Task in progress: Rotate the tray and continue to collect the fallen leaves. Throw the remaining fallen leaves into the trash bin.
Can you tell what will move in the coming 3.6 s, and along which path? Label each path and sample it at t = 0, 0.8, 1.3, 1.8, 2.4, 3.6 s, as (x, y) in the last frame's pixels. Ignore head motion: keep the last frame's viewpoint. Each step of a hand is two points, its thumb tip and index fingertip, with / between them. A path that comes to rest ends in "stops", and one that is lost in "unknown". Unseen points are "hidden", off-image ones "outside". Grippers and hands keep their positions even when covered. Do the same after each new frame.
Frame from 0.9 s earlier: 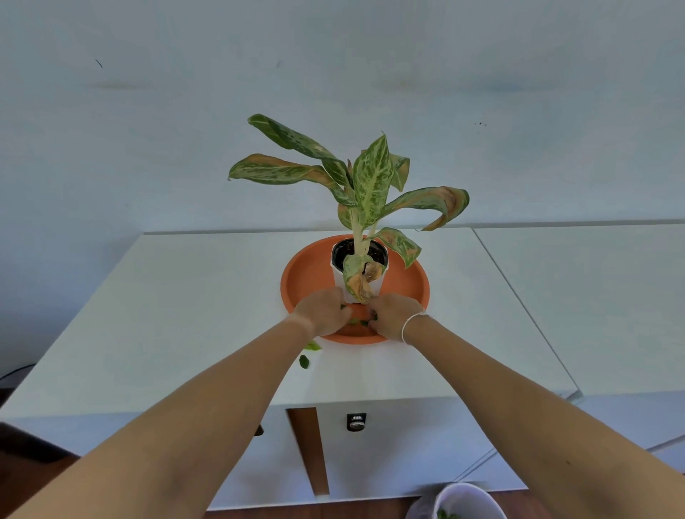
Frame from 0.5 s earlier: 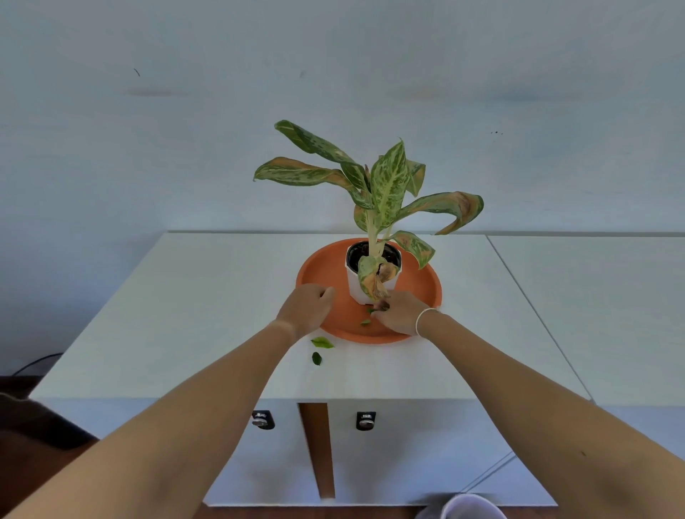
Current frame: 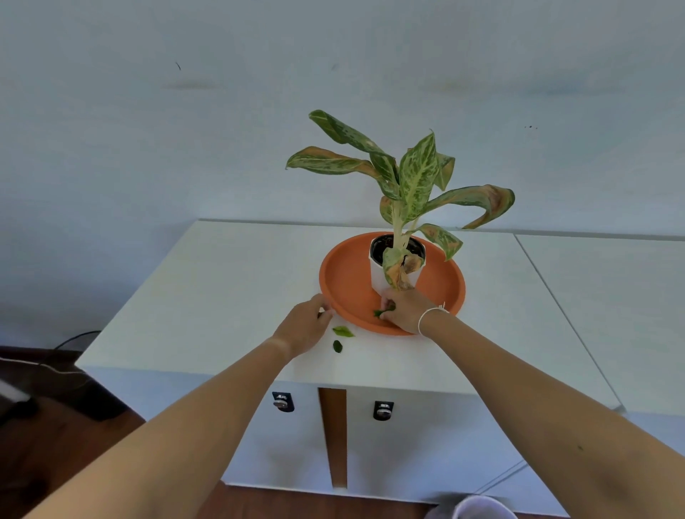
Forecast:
light and dark green fallen leaves: (340, 337) (338, 337) (326, 322) (353, 291) (571, 372) hidden
small dark green fallen leaves: (379, 312) (380, 313) (391, 295) (420, 296) (617, 407) hidden
left hand: (331, 306)/(332, 311) (340, 333)/(334, 333) (330, 319)/(328, 327) (361, 288)/(359, 298) (571, 373)/(565, 382) outside
right hand: (382, 313)/(384, 313) (382, 318)/(383, 315) (391, 298)/(388, 298) (422, 302)/(429, 307) (604, 407)/(610, 423) outside

